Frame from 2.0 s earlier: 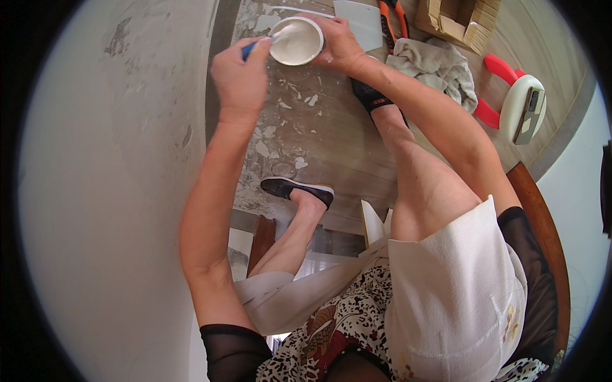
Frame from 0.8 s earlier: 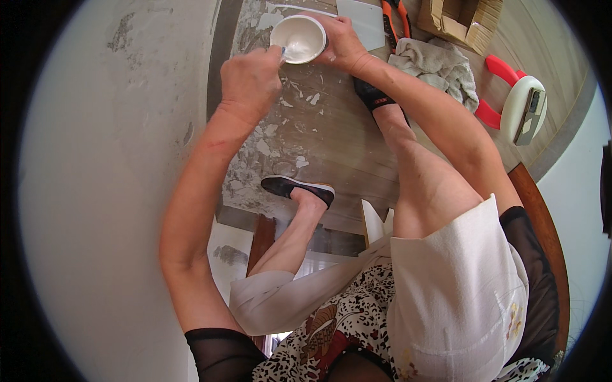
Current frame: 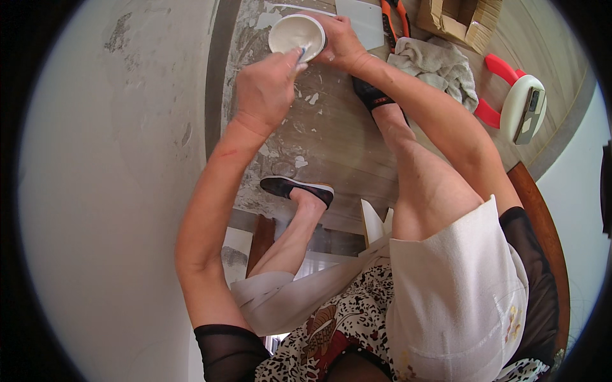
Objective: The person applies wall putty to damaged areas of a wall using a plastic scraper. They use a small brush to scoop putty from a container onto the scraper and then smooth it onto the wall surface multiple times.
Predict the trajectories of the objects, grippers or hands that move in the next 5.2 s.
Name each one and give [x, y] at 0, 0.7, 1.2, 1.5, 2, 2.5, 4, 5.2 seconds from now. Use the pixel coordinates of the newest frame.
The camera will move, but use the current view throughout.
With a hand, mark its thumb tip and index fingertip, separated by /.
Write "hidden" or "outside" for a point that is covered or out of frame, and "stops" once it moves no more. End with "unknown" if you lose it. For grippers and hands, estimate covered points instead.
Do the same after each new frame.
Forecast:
small blue-handled brush: [301, 53] [288, 38] [268, 50] [250, 55] [248, 47] [243, 53] [244, 74] [245, 65]
white plastic scraper: [361, 22] [361, 22] [361, 22] [355, 24] [354, 28] [361, 17] [330, 42] [329, 24]
left hand: [303, 64]/[301, 49] [265, 61]/[274, 46] [263, 51]/[261, 54] [253, 60]/[256, 69] [258, 60]/[257, 72] [248, 67]/[252, 74] [251, 82]/[262, 70] [256, 79]/[259, 65]
right hand: [301, 51]/[298, 13] [302, 53]/[297, 15] [371, 29]/outside [361, 32]/[368, 4] [367, 36]/[373, 28] [370, 28]/[375, 20] [347, 28]/[345, 30] [344, 17]/[338, 16]

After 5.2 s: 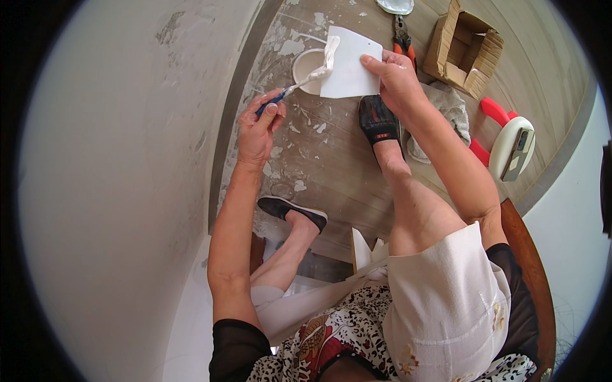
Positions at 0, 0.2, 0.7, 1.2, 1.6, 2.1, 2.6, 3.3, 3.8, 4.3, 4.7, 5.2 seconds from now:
small blue-handled brush: [287, 92] [287, 90] [291, 98] [300, 85] [303, 82] [304, 81] [297, 85] stops
white plastic scraper: [351, 64] [350, 61] [356, 36] outside outside outside outside outside outside outside outside outside
left hand: [275, 102]/[279, 89] [276, 101]/[279, 88] [275, 108]/[280, 99] [288, 95]/[291, 91] [292, 91]/[292, 87] [272, 85]/[280, 81] [264, 85]/[274, 78] [263, 94]/[276, 86] [257, 102]/[273, 92] [255, 108]/[271, 97] stops
right hand: [361, 57]/[355, 55] [363, 51]/[357, 49] [371, 27]/[362, 24] outside outside outside outside outside outside outside outside outside

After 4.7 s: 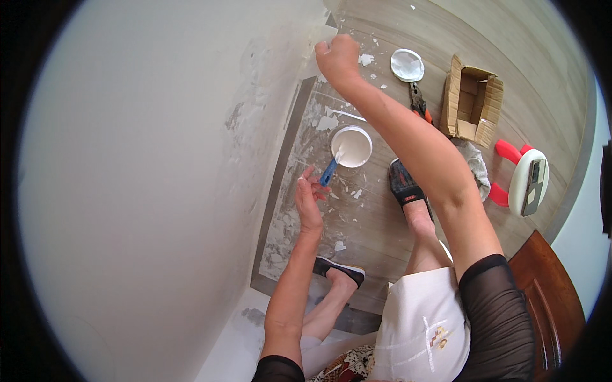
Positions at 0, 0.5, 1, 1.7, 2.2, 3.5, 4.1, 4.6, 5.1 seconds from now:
white plastic scraper: [315, 50] [306, 45] [273, 36] [224, 135] [392, 114] [393, 118] [375, 140] [366, 148] [365, 141]
left hand: [298, 178]/[312, 166] [298, 178]/[311, 166] [296, 179]/[311, 167] [314, 169]/[307, 158] [333, 165]/[326, 166] [327, 167]/[331, 175] [328, 175]/[325, 173] [333, 174]/[329, 162] [324, 186]/[322, 171]
right hand: [316, 44]/[326, 52] [312, 36]/[319, 44] [259, 60]/[269, 65] [257, 166]/[249, 125] [398, 117]/[406, 129] [403, 120]/[403, 122] [384, 135]/[380, 138] [376, 143]/[372, 146] [377, 135]/[370, 135]

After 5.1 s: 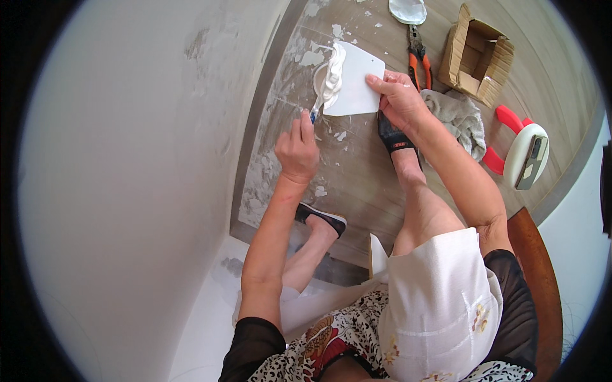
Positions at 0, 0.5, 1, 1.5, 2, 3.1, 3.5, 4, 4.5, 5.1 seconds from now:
small blue-handled brush: [316, 111] [309, 108] [310, 92] [336, 112] [334, 105] [287, 120] [278, 124] [284, 125] [281, 132] [289, 129]
white plastic scraper: [354, 79] [347, 58] [300, 17] outside outside [309, 15] [309, 19] [315, 20] [316, 25] [275, 14]
left hand: [306, 125]/[304, 108] [313, 116]/[307, 107] [318, 92]/[306, 96] [294, 101]/[305, 102] [348, 107]/[330, 110] [292, 125]/[299, 134] [278, 130]/[291, 139] [282, 127]/[293, 142] [280, 132]/[289, 148] [285, 128]/[299, 143]
right hand: [368, 74]/[360, 73] [365, 55]/[355, 53] [320, 13]/[310, 14] outside/[310, 7] outside [325, 20]/[323, 21] [325, 21]/[321, 21] [333, 22]/[329, 22] [330, 29]/[324, 28] [283, 25]/[294, 47]

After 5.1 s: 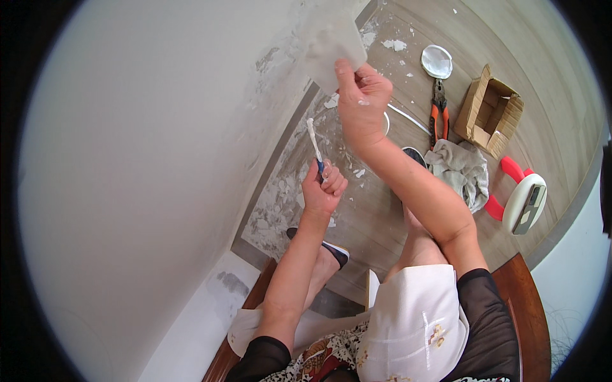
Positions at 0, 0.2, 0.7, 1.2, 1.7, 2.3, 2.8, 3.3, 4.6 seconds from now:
small blue-handled brush: [318, 157] [319, 163] [328, 161] [340, 166] [342, 169] [345, 153] [342, 172] [342, 154] [343, 171]
white plastic scraper: [334, 50] [305, 46] [249, 142] [311, 27] [262, 139] [255, 83] [349, 49] [276, 98] [339, 74]
left hand: [313, 155]/[324, 172] [312, 158]/[323, 173] [322, 170]/[329, 173] [331, 165]/[339, 182] [325, 174]/[344, 173] [336, 170]/[346, 185] [335, 172]/[343, 188] stops
right hand: [339, 61]/[344, 84] [302, 73]/[300, 68] [275, 164]/[265, 130] [307, 62]/[317, 26] [289, 157]/[280, 127] [272, 104]/[276, 65] [345, 61]/[351, 37] [286, 123]/[286, 94] [329, 93]/[331, 62]

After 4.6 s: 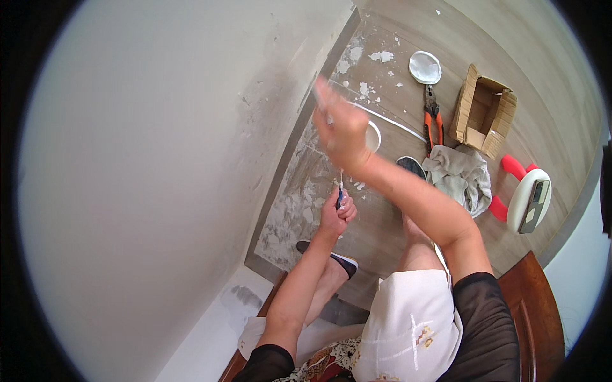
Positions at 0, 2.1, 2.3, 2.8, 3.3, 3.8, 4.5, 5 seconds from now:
small blue-handled brush: [340, 185] [333, 182] [336, 181] [338, 182] [332, 167] [331, 155] [343, 148] [337, 156]
white plastic scraper: [322, 95] [325, 52] [325, 50] [291, 22] [231, 71] [415, 88] [406, 103] [402, 115]
left hand: [331, 184]/[340, 201] [328, 181]/[336, 198] [329, 181]/[337, 198] [332, 181]/[338, 198] [328, 181]/[342, 179] [331, 161]/[328, 168] [341, 149]/[344, 157] [333, 159]/[335, 164]
right hand: [315, 114]/[312, 85] [333, 48]/[339, 61] [329, 45]/[333, 60] [273, 34]/[285, 48] [242, 117]/[250, 83] [422, 94]/[421, 109] [415, 112]/[413, 111] [413, 119]/[410, 121]

